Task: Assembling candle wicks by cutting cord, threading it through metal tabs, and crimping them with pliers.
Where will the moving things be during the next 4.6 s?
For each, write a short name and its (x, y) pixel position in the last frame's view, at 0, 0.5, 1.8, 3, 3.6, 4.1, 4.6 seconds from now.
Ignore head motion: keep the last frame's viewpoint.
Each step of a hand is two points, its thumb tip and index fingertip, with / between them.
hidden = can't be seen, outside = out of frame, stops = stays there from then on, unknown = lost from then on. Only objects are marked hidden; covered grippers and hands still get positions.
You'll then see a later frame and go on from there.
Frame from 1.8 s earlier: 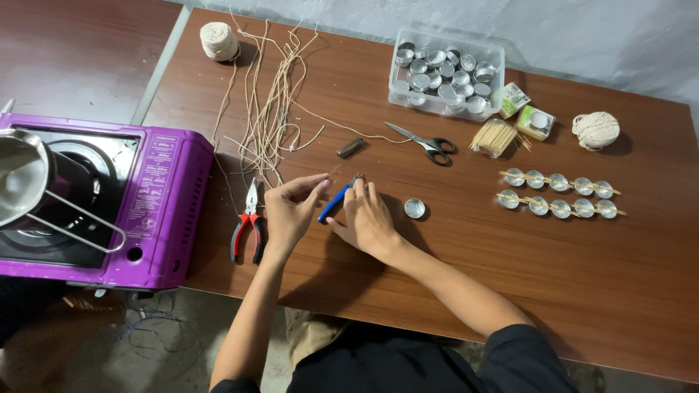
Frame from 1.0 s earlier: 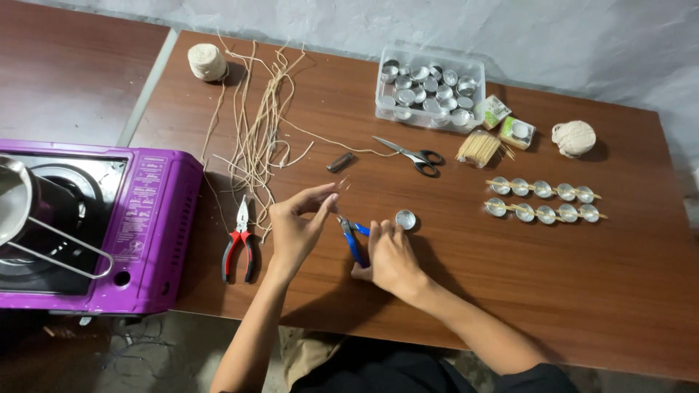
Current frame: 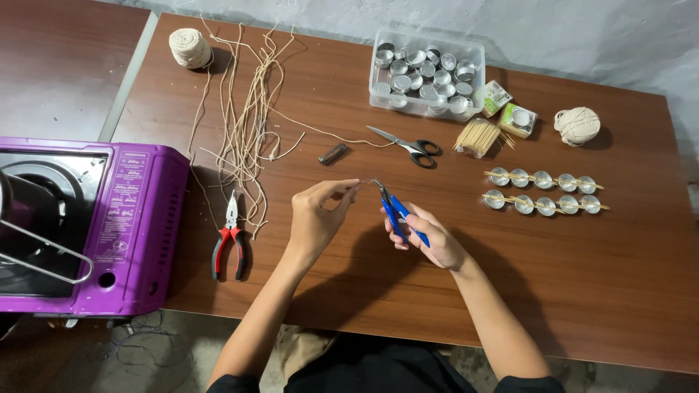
left hand: (355, 189)/(359, 183) (354, 188)/(358, 182) (356, 190)/(359, 184) (355, 190)/(357, 184) (357, 192)/(358, 183) (351, 195)/(354, 187) (335, 184)/(335, 179)
right hand: (409, 217)/(388, 214) (408, 218)/(387, 213) (394, 217)/(384, 221) (391, 218)/(377, 222) (391, 217)/(377, 220) (397, 215)/(387, 210) (403, 210)/(378, 214)

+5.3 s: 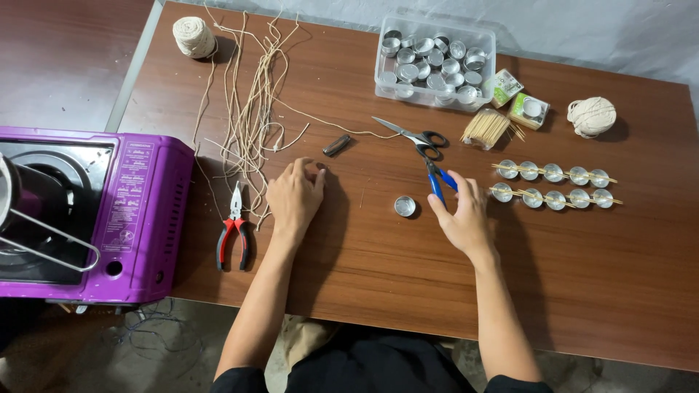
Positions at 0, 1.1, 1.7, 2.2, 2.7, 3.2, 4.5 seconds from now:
blue-handled cutters: (438, 180) (379, 196) (322, 230) (331, 222) stops
black-handled scissors: (414, 138) (414, 138) (414, 138) (416, 138) (435, 154) (434, 150) (404, 152)
left hand: (321, 173)/(310, 162) (380, 214)/(384, 202) (311, 229)/(306, 222) (330, 200)/(321, 195) (380, 138)/(374, 133) (387, 127)/(384, 126) (393, 131)/(391, 131)
right hand: (430, 199)/(448, 174) (389, 219)/(390, 197) (410, 180)/(412, 168) (427, 157)/(428, 141) (431, 181)/(444, 155) (432, 179)/(434, 157) (397, 170)/(397, 169)

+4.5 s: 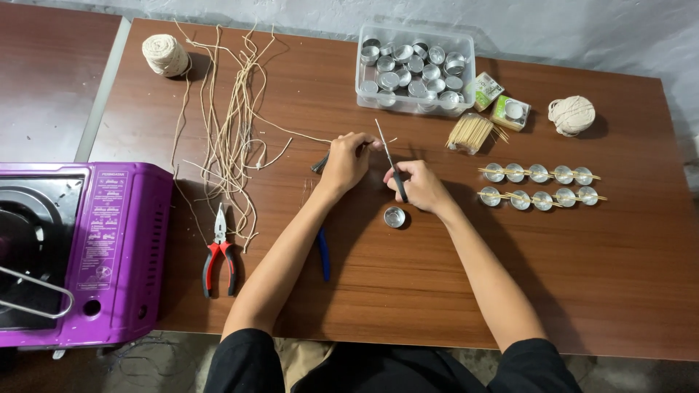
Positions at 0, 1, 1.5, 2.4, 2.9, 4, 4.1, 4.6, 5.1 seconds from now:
blue-handled cutters: (323, 249) (323, 249) (323, 249) (320, 239) (289, 212) (284, 215) stops
black-handled scissors: (392, 166) (393, 170) (407, 169) stops
long strand of beige cord: (311, 138) (312, 139) (291, 132) (311, 139) stops
left hand: (379, 144)/(378, 145) (375, 147)/(377, 144) (349, 137)/(347, 134) (341, 290)/(307, 241) (303, 242)/(274, 219) (382, 263)/(353, 209) (379, 265)/(349, 214) stops
right hand: (386, 183)/(385, 182) (385, 188)/(393, 193) (426, 191)/(423, 169) (415, 135)/(420, 132) (402, 125)/(407, 128) (461, 166)/(465, 159) (475, 164)/(479, 156) (462, 140)/(457, 139) (452, 138)/(454, 144)

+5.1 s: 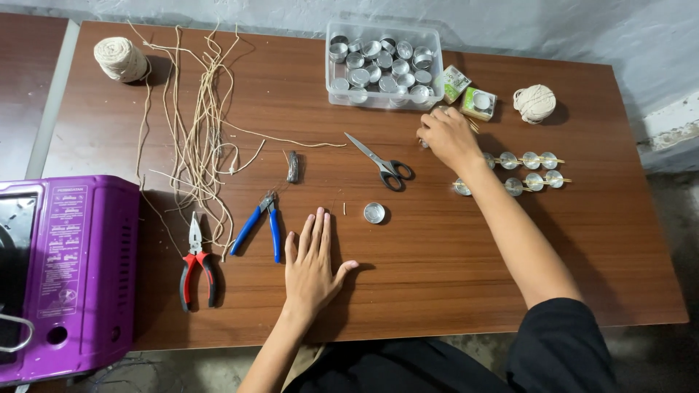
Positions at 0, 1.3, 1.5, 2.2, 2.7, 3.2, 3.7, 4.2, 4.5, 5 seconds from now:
pair of wooden toothpicks: hidden (419, 177) (408, 212) (400, 217) (350, 181) (317, 163) (308, 165) (316, 163) (322, 165) (338, 175)
left hand: (360, 265)/(327, 217) (360, 264)/(326, 217) (361, 264)/(327, 217) (350, 249)/(328, 215) (347, 193)/(346, 191) (321, 179)/(319, 174) (315, 174)/(315, 171) (320, 178)/(317, 172) (323, 180)/(317, 167) (338, 190)/(334, 182)
right hand: (424, 132)/(427, 137) (423, 171)/(423, 168) (409, 209)/(407, 207) (402, 216)/(403, 198) (357, 182)/(355, 161) (335, 197)/(346, 193) (358, 188)/(362, 182) (358, 187)/(364, 185) (359, 189)/(364, 187) (354, 199)/(355, 197)

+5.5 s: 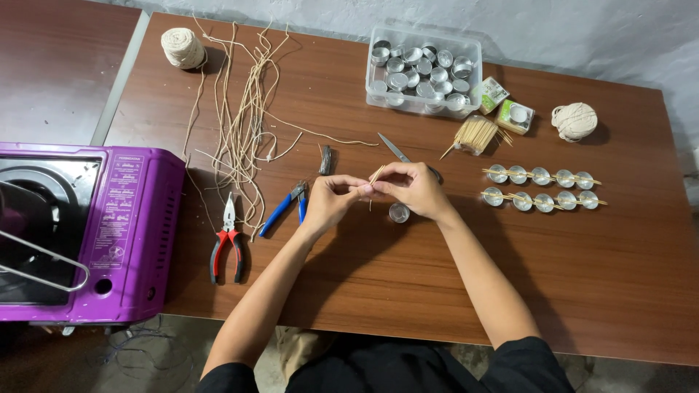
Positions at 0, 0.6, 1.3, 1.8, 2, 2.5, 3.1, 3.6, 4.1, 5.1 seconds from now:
pair of wooden toothpicks: (375, 176) (380, 168) (383, 172) (382, 172) (381, 173) (384, 172) (385, 176) (389, 173) (387, 173) (384, 179)
right hand: (373, 182)/(372, 177) (371, 173)/(371, 170) (374, 172)/(374, 170) (374, 170)/(372, 171) (376, 171)/(374, 171) (380, 171)/(381, 176) (379, 174)/(386, 185) (381, 173)/(383, 182) (376, 173)/(379, 180) (372, 180)/(373, 173)

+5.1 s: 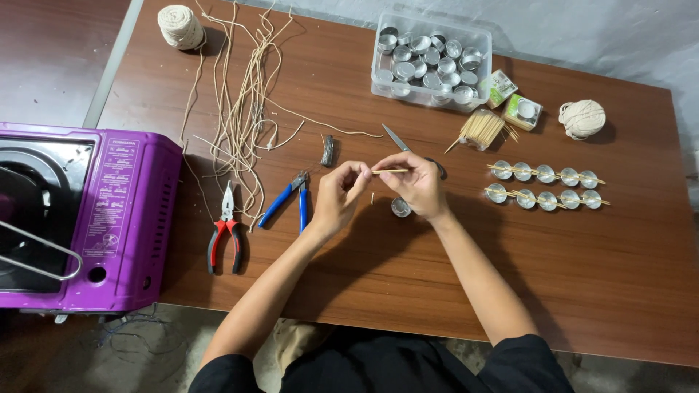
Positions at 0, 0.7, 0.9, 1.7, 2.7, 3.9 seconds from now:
left hand: (368, 172)/(369, 176) (375, 180)/(373, 181) (375, 178)/(375, 186) (377, 179)/(379, 187) (375, 181)/(378, 174) (377, 175)/(375, 171)

